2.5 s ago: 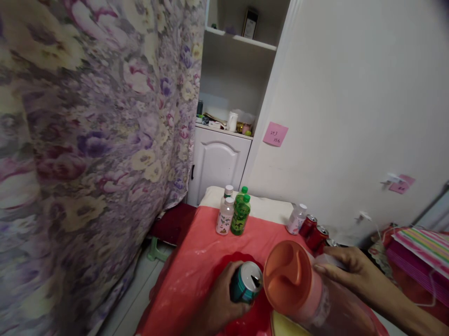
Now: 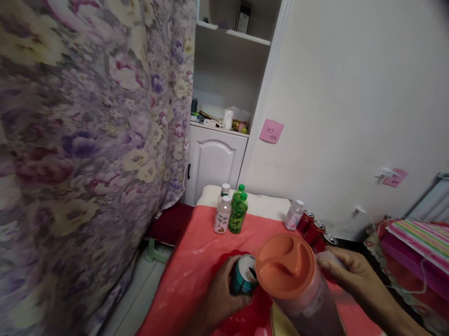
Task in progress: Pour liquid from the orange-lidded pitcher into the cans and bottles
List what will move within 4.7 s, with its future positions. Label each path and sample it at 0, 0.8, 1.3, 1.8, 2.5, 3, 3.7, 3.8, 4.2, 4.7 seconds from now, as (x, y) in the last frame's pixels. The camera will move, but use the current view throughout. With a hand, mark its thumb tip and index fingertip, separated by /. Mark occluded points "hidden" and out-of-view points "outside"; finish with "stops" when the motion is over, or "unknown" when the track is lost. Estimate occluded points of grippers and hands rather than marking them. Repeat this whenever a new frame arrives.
orange-lidded pitcher: (298, 289) (309, 269) stops
left hand: (249, 303)/(248, 260) (248, 290)/(242, 256) (250, 290)/(243, 257) (251, 290)/(243, 257) (254, 291)/(245, 261) (255, 290)/(246, 261) (251, 285)/(243, 256) (253, 286)/(243, 257) stops
right hand: (317, 259)/(331, 276) (347, 264)/(345, 279) (343, 268)/(344, 285) (345, 270)/(345, 289) (345, 279)/(336, 285) (342, 281)/(335, 277) (342, 290)/(337, 279) (343, 292)/(338, 280) (349, 300)/(342, 288) (300, 328)/(295, 316)

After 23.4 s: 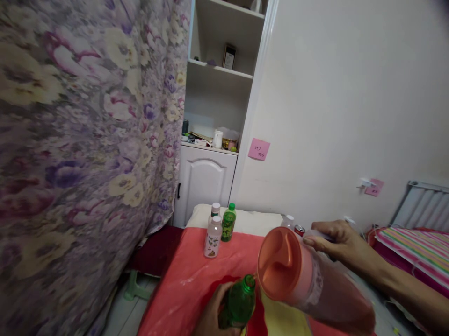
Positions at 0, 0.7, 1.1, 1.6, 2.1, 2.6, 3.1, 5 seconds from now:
orange-lidded pitcher: (312, 285) (311, 285) (311, 286) (312, 286) (311, 287) (304, 287) (291, 290) (296, 293)
green plastic bottle: (240, 301) (240, 301) (240, 302) (240, 301) (240, 301) (238, 301) (238, 300) (231, 293)
left hand: (245, 331)/(243, 287) (243, 333)/(242, 288) (244, 334)/(243, 288) (245, 332)/(244, 288) (244, 332)/(242, 286) (242, 335)/(243, 288) (241, 334)/(238, 286) (237, 306)/(226, 275)
right hand: (302, 237)/(323, 252) (301, 237)/(323, 253) (300, 237)/(324, 251) (301, 238)/(322, 253) (299, 239)/(321, 254) (302, 241)/(321, 258) (301, 247)/(316, 266) outside

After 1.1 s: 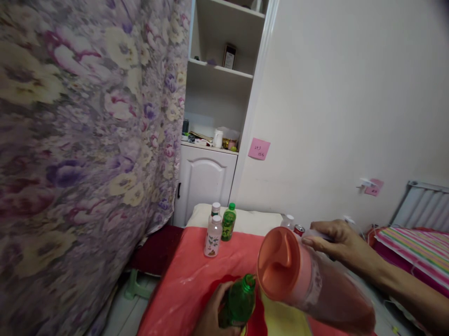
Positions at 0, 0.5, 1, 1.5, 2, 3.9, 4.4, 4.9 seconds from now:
orange-lidded pitcher: (311, 285) (312, 285) (311, 286) (304, 286) (291, 288) (296, 292) stops
green plastic bottle: (240, 301) (240, 300) (240, 300) (239, 299) (238, 299) (232, 292) (231, 295) (235, 307)
left hand: (245, 332)/(243, 287) (245, 330)/(244, 287) (244, 330)/(242, 285) (243, 333)/(243, 287) (241, 332)/(238, 285) (237, 304)/(226, 274) (235, 307)/(227, 278) (238, 326)/(232, 282)
right hand: (301, 236)/(324, 250) (301, 237)/(322, 252) (299, 238)/(321, 253) (302, 240)/(321, 257) (301, 246)/(316, 265) outside outside unknown

